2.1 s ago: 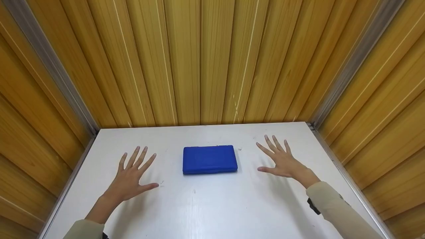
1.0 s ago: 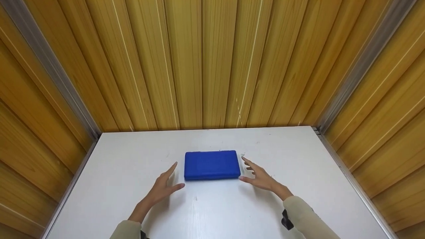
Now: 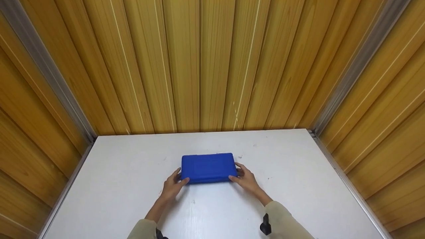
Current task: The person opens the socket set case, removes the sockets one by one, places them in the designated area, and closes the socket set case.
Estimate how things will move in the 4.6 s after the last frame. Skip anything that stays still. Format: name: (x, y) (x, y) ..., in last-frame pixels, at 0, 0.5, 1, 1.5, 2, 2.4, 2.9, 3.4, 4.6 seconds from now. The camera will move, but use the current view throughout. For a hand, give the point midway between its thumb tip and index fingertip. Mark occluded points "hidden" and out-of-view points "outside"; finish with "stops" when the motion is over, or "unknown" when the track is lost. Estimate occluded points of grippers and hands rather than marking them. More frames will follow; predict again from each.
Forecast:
left hand: (187, 174) (189, 176) (189, 179) (191, 179) (192, 178) (192, 176) (192, 176) (194, 176) (193, 185)
right hand: (235, 172) (236, 173) (235, 171) (236, 171) (238, 167) (229, 170) (219, 174) (219, 170) (217, 185)

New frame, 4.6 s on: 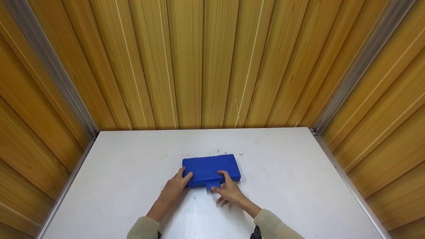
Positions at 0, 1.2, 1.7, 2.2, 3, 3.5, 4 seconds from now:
left hand: (194, 180) (191, 184) (193, 182) (189, 174) (188, 169) (187, 171) (188, 174)
right hand: (218, 181) (241, 182) (240, 180) (242, 169) (241, 159) (241, 156) (240, 153)

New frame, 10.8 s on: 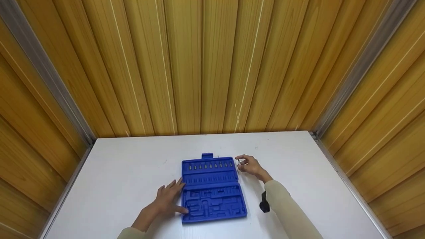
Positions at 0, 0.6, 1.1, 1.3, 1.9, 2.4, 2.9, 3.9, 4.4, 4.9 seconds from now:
small metal bit socket: (239, 162) (245, 170) stops
right hand: (241, 166) (246, 175) (246, 175) (246, 175) (244, 169) (209, 167) (194, 169) (193, 167) (193, 169) (198, 170)

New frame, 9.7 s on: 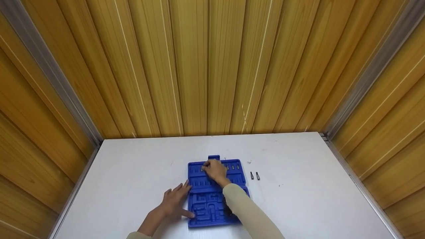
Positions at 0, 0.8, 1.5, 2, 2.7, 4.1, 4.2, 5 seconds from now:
small metal bit socket: (203, 169) (202, 167) (203, 169) (209, 169) (239, 166) (264, 174) stops
right hand: (207, 169) (205, 171) (207, 173) (214, 171) (240, 169) (266, 176) stops

